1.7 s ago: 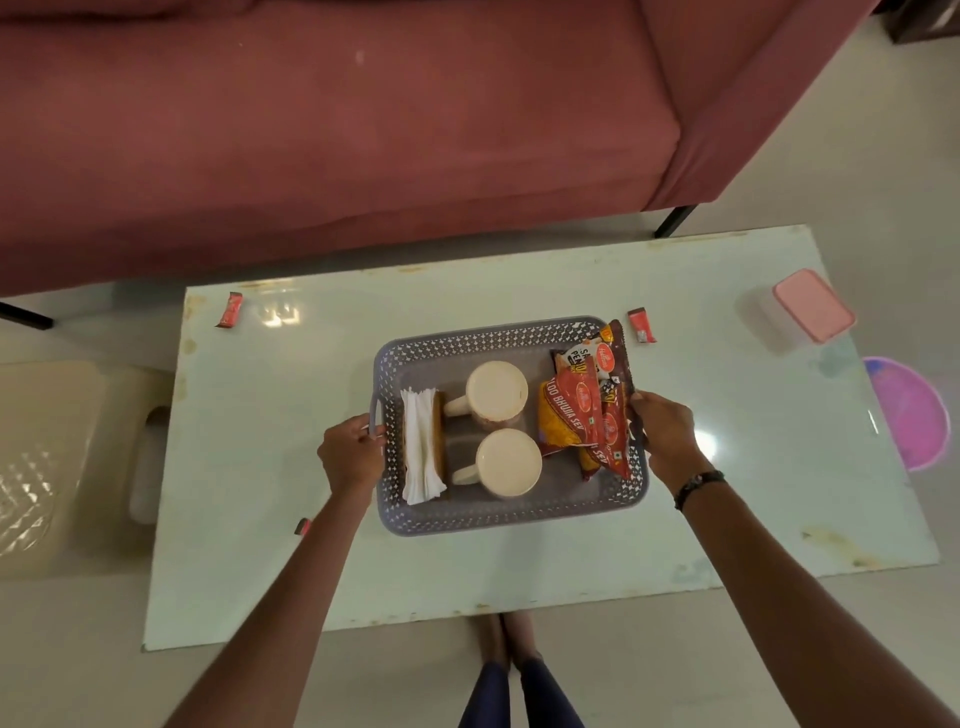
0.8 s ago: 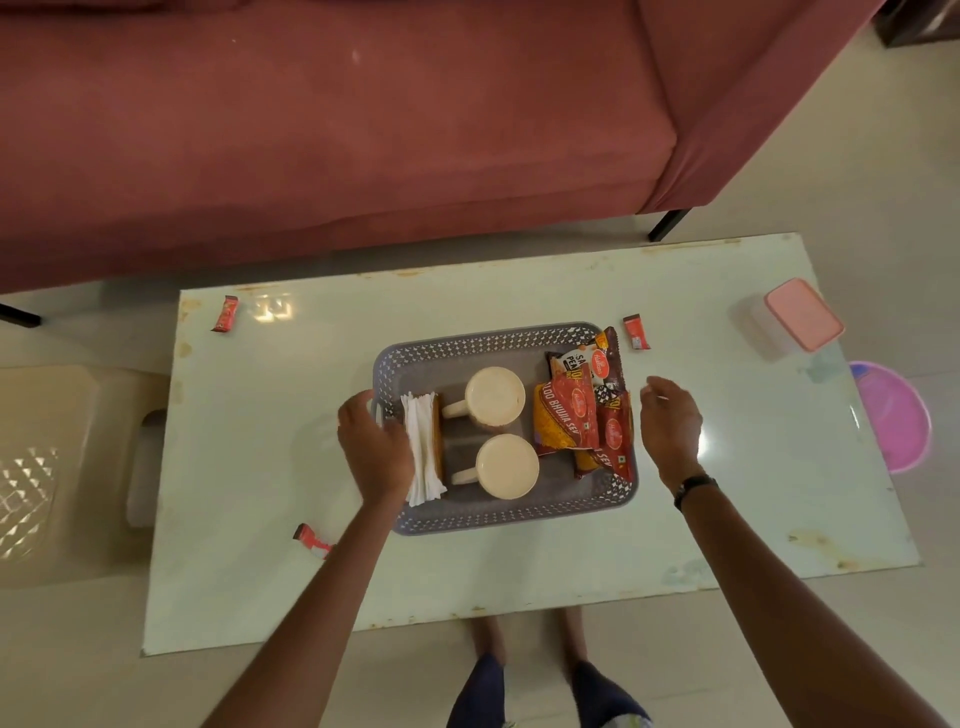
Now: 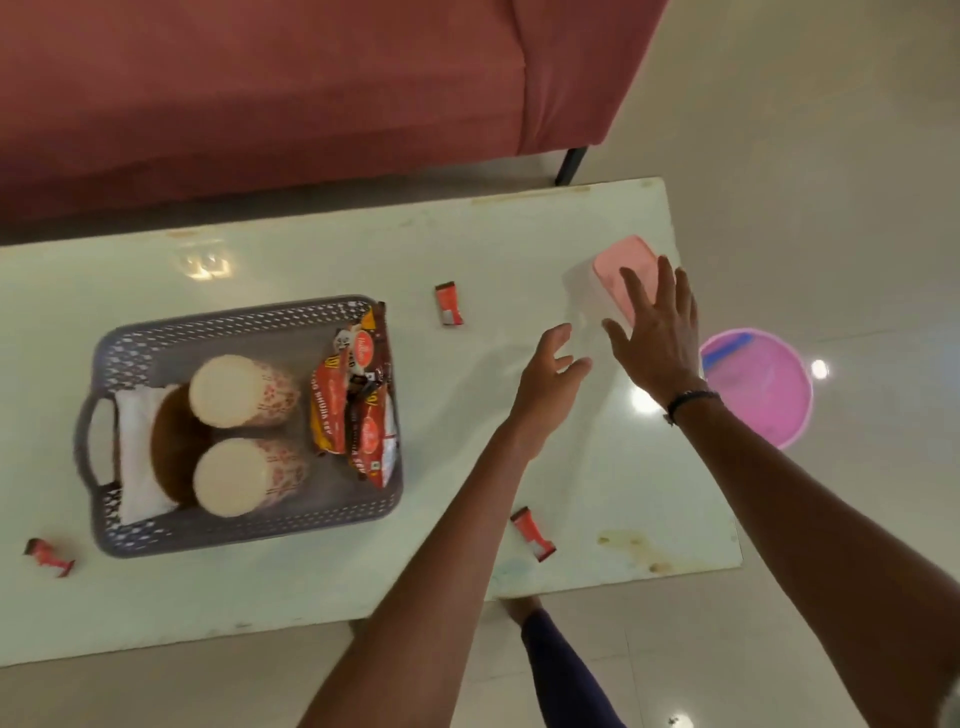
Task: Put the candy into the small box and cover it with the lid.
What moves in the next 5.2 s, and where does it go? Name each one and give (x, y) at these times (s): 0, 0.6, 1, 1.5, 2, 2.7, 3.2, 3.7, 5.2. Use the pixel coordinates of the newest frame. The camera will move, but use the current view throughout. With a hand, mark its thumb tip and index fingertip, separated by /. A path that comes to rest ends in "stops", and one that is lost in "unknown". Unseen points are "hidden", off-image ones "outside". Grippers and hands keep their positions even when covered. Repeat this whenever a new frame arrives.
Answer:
clear small plastic box: (615, 293) (543, 395) (503, 407) (485, 401) (465, 388) (469, 399) stops
pink box lid: (630, 275) (557, 379) (524, 391) (521, 378) (573, 374) stops
red wrapped candy: (533, 533) (533, 533) (533, 533) (533, 533) (533, 533) (531, 532) (472, 389) (478, 400) (482, 417)
red wrapped candy: (449, 303) (449, 303) (449, 303) (449, 303) (449, 303) (449, 303) (449, 303) (456, 291) (492, 398)
left hand: (587, 357)/(573, 325) (531, 377)/(538, 380) (481, 375)/(506, 377) (489, 375)/(467, 383) (451, 388)/(452, 383) (478, 475)/(474, 463) (441, 388)/(449, 374) (455, 294)/(447, 281) (33, 572)/(16, 579)
right hand: (613, 322)/(631, 272) (537, 410)/(557, 366) (519, 407)/(517, 372) (527, 395)/(521, 365) (587, 386)/(579, 378) (524, 539)/(534, 516) (463, 408)/(481, 395) (488, 391)/(481, 387) (22, 517)/(11, 520)

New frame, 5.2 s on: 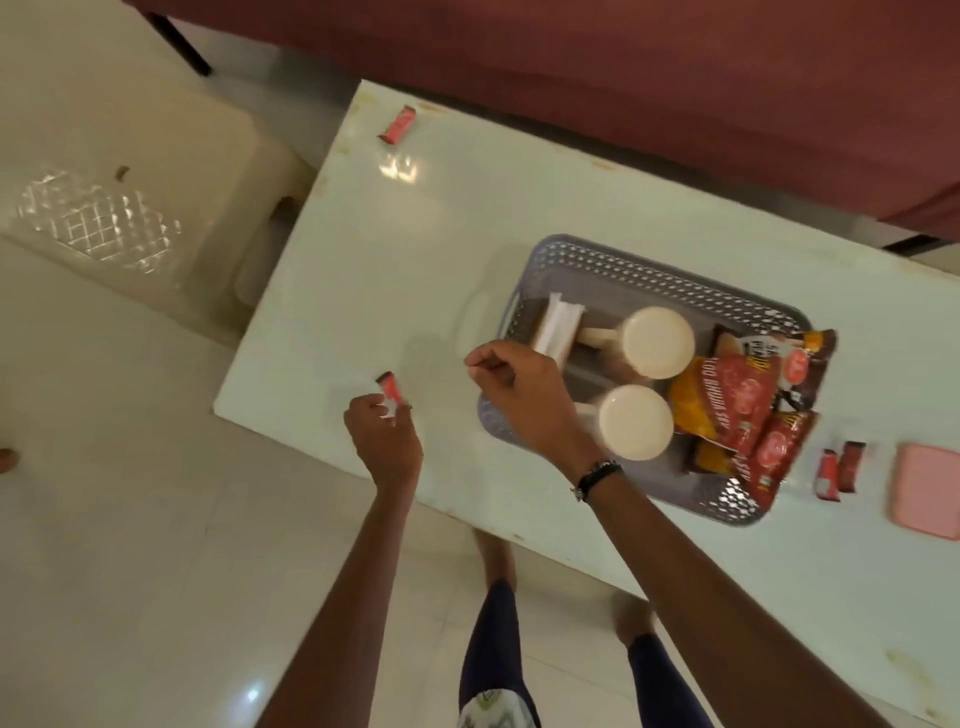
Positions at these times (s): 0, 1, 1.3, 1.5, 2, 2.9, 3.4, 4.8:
pink box lid: (930, 489) (930, 489) (930, 489) (930, 489) (930, 489) (930, 489) (929, 481) (856, 468)
red wrapped candy: (391, 392) (371, 258) (372, 256) (372, 257) (464, 297) (875, 447) (875, 447) hidden
red wrapped candy: (398, 125) (374, 105) (389, 119) (397, 196) (514, 274) (958, 501) (849, 465) hidden
left hand: (404, 405)/(385, 402) (364, 258)/(349, 225) (363, 258)/(346, 221) (359, 256)/(347, 220) (474, 300)/(483, 303) (859, 475)/(846, 455) (836, 472)/(832, 429) (832, 474)/(820, 457)
right hand: (479, 368)/(469, 366) (412, 176)/(386, 129) (402, 173)/(390, 142) (403, 243)/(405, 239) (513, 294)/(504, 288) outside (907, 498)/outside (887, 491)/(879, 483)

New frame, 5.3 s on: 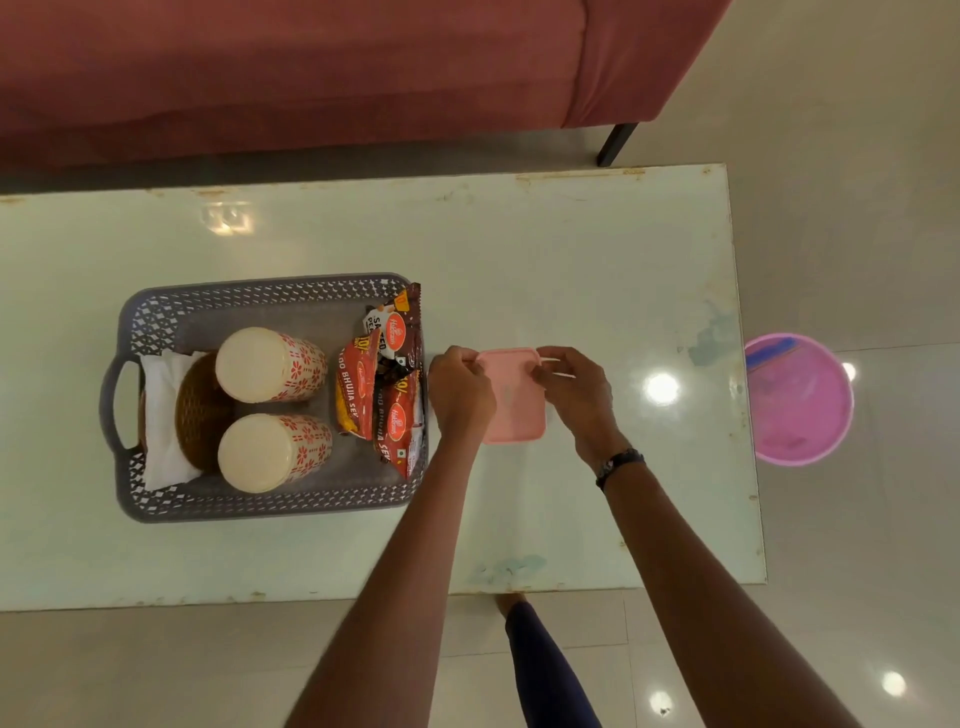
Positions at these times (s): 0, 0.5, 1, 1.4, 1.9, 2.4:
clear small plastic box: (506, 399) (515, 391) (520, 395) (466, 401) (457, 394) (449, 398)
pink box lid: (511, 395) (521, 385) (525, 389) (467, 395) (458, 388) (454, 393)
left hand: (475, 358)/(474, 355) (482, 355)/(482, 352) (516, 428)/(492, 405) (485, 440)/(444, 415) (481, 432)/(448, 412) (447, 509)/(446, 485)
right hand: (532, 366)/(535, 355) (536, 375)/(543, 359) (555, 397)/(561, 370) (498, 399)/(501, 375) (485, 387)/(491, 374) (521, 451)/(514, 440)

